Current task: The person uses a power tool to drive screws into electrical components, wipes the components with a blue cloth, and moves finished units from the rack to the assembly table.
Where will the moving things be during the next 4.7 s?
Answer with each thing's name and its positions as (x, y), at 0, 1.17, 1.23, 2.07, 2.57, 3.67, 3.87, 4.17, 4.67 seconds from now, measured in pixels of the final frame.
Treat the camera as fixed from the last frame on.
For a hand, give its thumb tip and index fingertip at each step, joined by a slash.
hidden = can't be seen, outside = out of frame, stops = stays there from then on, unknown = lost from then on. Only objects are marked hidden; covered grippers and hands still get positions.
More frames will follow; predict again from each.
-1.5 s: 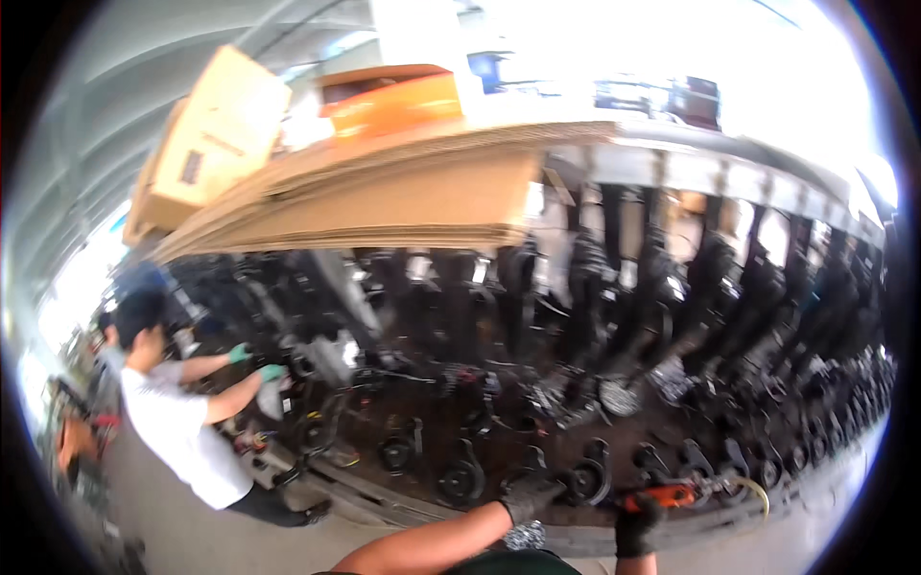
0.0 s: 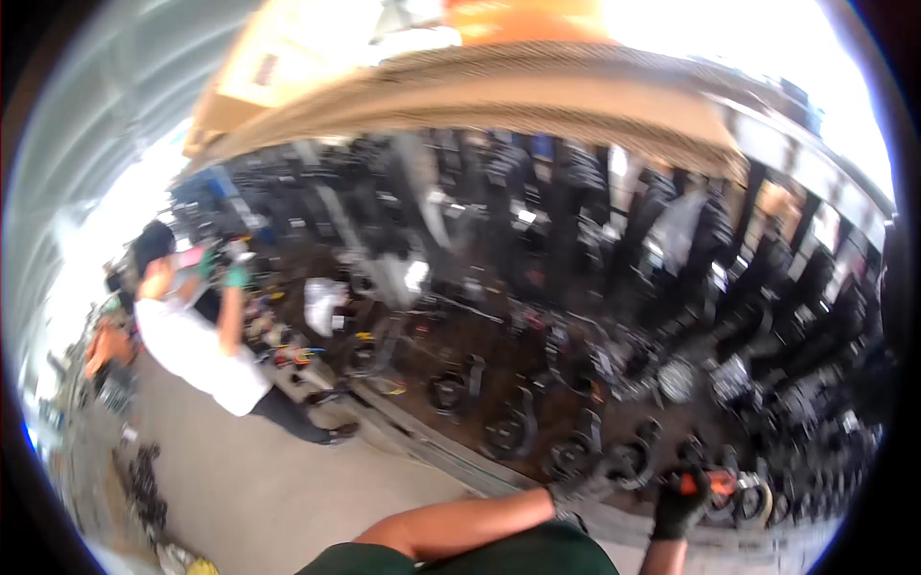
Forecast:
orange pneumatic screwdriver: (705, 483) (663, 447) (660, 447) (669, 448) (678, 434) (697, 472) (693, 473) (683, 479) (687, 467)
left hand: (625, 485)/(633, 474) (622, 448)/(614, 440) (621, 448)/(615, 440) (582, 440)/(589, 432) (370, 325)/(371, 327) (607, 482)/(616, 478) (598, 484)/(608, 479) (598, 485)/(604, 480) (592, 469)/(595, 455)
right hand: (701, 473)/(694, 463) (633, 454)/(646, 430) (632, 452)/(645, 430) (642, 453)/(655, 427) (656, 433)/(663, 413) (692, 466)/(686, 439) (687, 469)/(680, 445) (669, 477)/(674, 454) (670, 464)/(682, 443)

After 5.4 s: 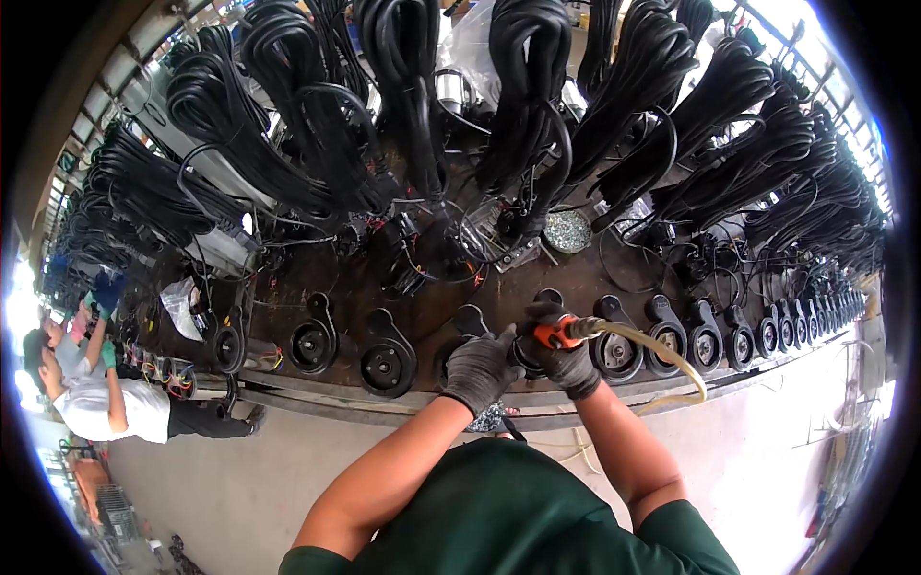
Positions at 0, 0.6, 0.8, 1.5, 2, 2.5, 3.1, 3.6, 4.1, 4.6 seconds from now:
orange pneumatic screwdriver: (558, 333) (535, 322) (545, 316) (638, 363) (632, 388) (624, 418) (563, 411) (411, 309) (404, 306) (387, 312)
blue cloth: (108, 287) (108, 287) (108, 287) (108, 287) (108, 287) (273, 322) (252, 366) (221, 372) (294, 395) (380, 392)
left hand: (520, 367)/(510, 336) (520, 368)/(507, 357) (521, 365)/(508, 355) (486, 423)/(491, 401) (349, 378)/(348, 371) (322, 341)/(315, 331) (256, 389)/(268, 379) (425, 411)/(420, 377) (428, 400)/(444, 351) (410, 392)/(442, 354)
right hand: (530, 341)/(536, 306) (509, 346)/(510, 316) (517, 338)/(515, 310) (594, 367)/(604, 335) (612, 394)/(614, 361) (605, 418)/(615, 379) (537, 416)/(552, 377) (409, 337)/(417, 312) (401, 336)/(413, 316) (397, 339)/(412, 320)

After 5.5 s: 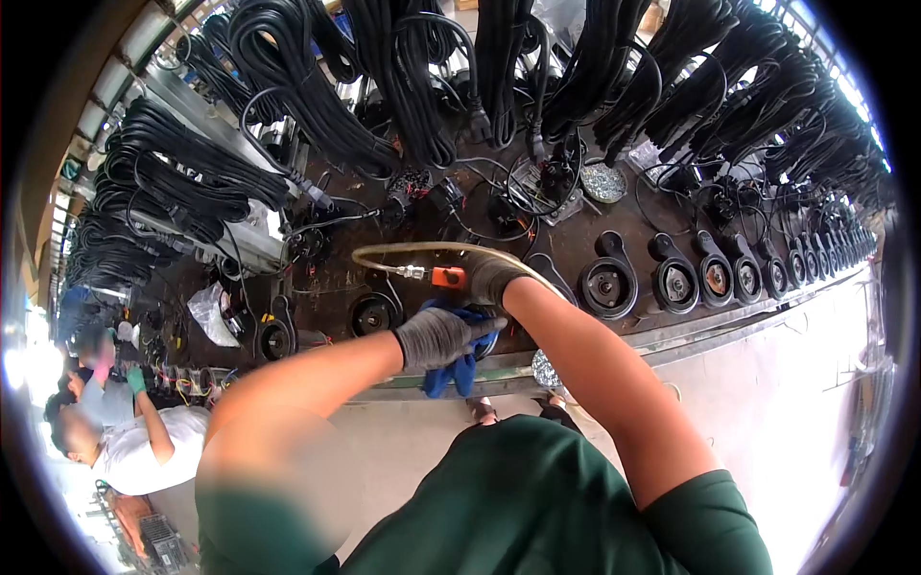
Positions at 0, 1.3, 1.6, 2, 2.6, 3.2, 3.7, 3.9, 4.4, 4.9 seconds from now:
orange pneumatic screwdriver: (450, 277) (465, 265) (462, 266) (461, 273) (533, 304) (503, 331) (485, 324) (537, 307) (481, 315) (542, 293)
blue cloth: (455, 355) (440, 351) (426, 352) (430, 335) (428, 338) (409, 369) stops
left hand: (468, 347)/(498, 330) (488, 329)/(484, 318) (433, 321)/(425, 307) (450, 373)/(443, 361) (459, 368)/(460, 349) (473, 290)/(478, 286) (479, 292)/(485, 288) (474, 296)/(485, 289) (482, 291)/(482, 289) (479, 284)/(482, 282)
right hand: (460, 300)/(464, 279) (474, 288)/(477, 273) (475, 296)/(477, 277) (468, 309)/(473, 281) (500, 326)/(497, 285) (478, 355)/(477, 315) (472, 350)/(468, 316) (511, 324)/(512, 296) (465, 351)/(453, 317) (520, 310)/(522, 273)

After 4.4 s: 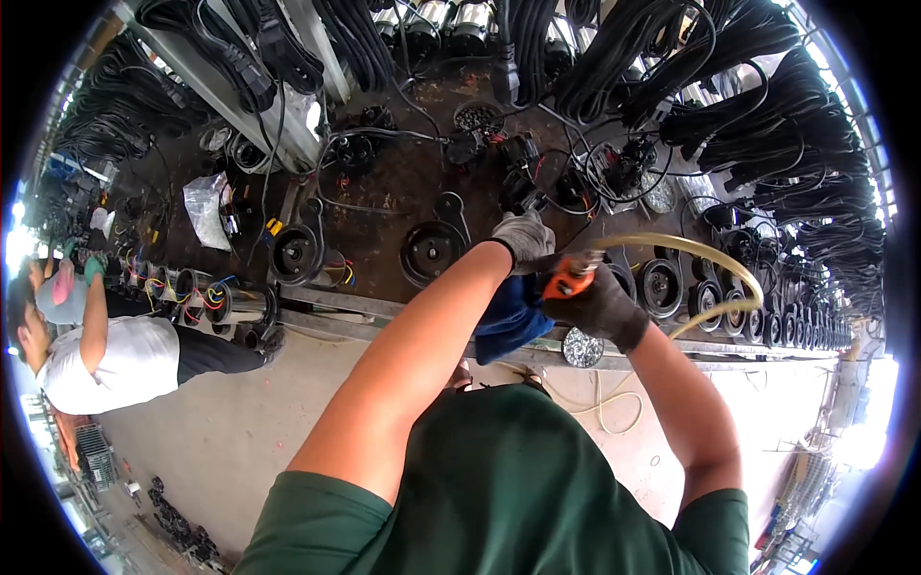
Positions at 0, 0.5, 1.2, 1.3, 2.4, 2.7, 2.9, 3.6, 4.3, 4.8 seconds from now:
orange pneumatic screwdriver: (568, 279) (633, 274) (692, 339) (699, 346) (721, 355) (724, 358) (728, 362) (741, 314) (655, 248) (654, 253)
blue cloth: (511, 316) (511, 316) (538, 292) (549, 300) (573, 292) (577, 278) (658, 276) (678, 302) (662, 309) (687, 314)
left hand: (541, 254)/(538, 252) (545, 247)/(544, 246) (542, 329)/(540, 309) (546, 319)/(542, 307) (564, 317)/(558, 274) (555, 298)/(539, 279) (618, 299)/(613, 274) (655, 326)/(661, 293) (639, 305)/(642, 272) (639, 313)/(653, 297)
right hand: (543, 311)/(536, 272) (610, 285)/(615, 250) (696, 338)/(691, 311) (697, 345)/(693, 318) (722, 354)/(717, 329) (726, 358)/(720, 334) (730, 361)/(725, 338) (734, 313)/(733, 285) (648, 252)/(664, 230) (649, 244)/(656, 235)

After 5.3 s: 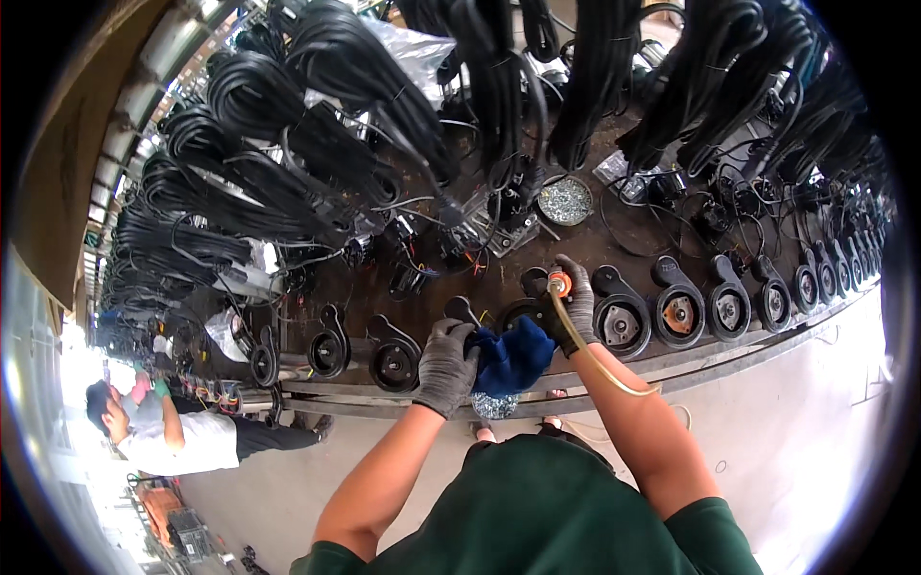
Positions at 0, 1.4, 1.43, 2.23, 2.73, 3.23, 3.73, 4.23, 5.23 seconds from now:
orange pneumatic screwdriver: (558, 285) (553, 282) (552, 282) (595, 290) (580, 313) (545, 279) (549, 283) (567, 285) (634, 341)
blue cloth: (507, 355) (454, 326) (460, 328) (475, 327) (474, 326) (470, 322) (466, 322) (470, 321) (469, 331)
left hand: (473, 346)/(469, 325) (547, 374)/(554, 346) (543, 371)/(552, 338) (514, 359)/(521, 346) (521, 350)/(508, 298) (527, 364)/(531, 340) (512, 357)/(513, 344) (517, 343)/(521, 336) (512, 364)/(515, 341)
right hand: (541, 289)/(555, 260) (542, 280)/(553, 261) (541, 279)/(551, 262) (565, 303)/(576, 266) (547, 335)/(555, 307) (524, 311)/(526, 289) (524, 308)/(531, 282) (542, 301)/(550, 291) (614, 348)/(615, 316)

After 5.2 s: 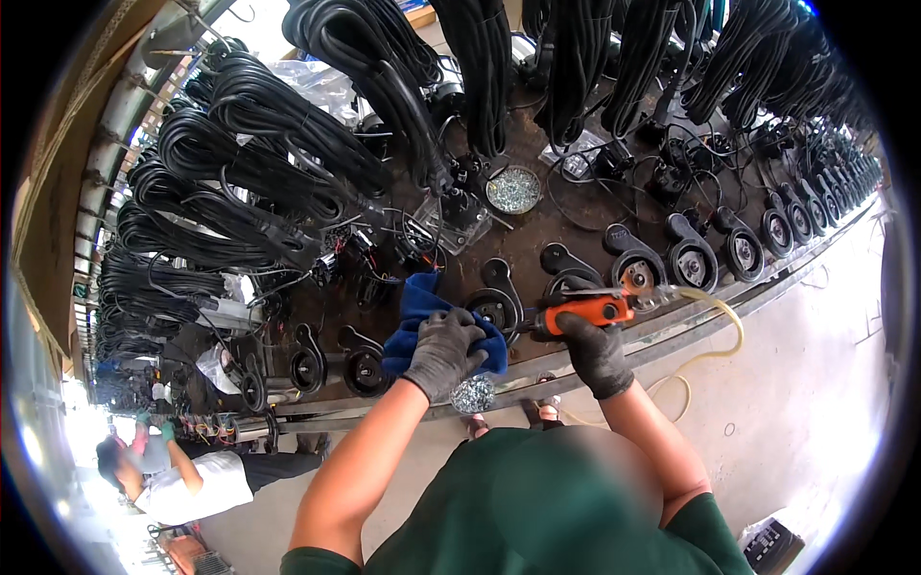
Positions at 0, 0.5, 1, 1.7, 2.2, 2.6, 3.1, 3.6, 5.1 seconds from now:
orange pneumatic screwdriver: (587, 312) (531, 309) (490, 347) (516, 337) (669, 318) (697, 339) (724, 348) (740, 400) (748, 417)
blue cloth: (432, 329) (432, 333) (424, 331) (430, 331) (398, 337) (360, 376) (361, 352) (347, 352) (404, 324)
left hand: (478, 355)/(478, 332) (474, 351)/(470, 320) (473, 340)/(473, 317) (474, 346)/(471, 319) (366, 333)/(358, 325) (305, 396)/(298, 391) (347, 377)/(330, 357) (363, 364)/(356, 354) (428, 352)/(431, 347)
right hand: (566, 321)/(566, 291) (505, 334)/(503, 293) (475, 356)/(465, 325) (487, 348)/(490, 320) (662, 322)/(661, 285) (690, 339)/(690, 306) (718, 344)/(722, 308) (730, 395)/(747, 357) (744, 412)/(757, 383)

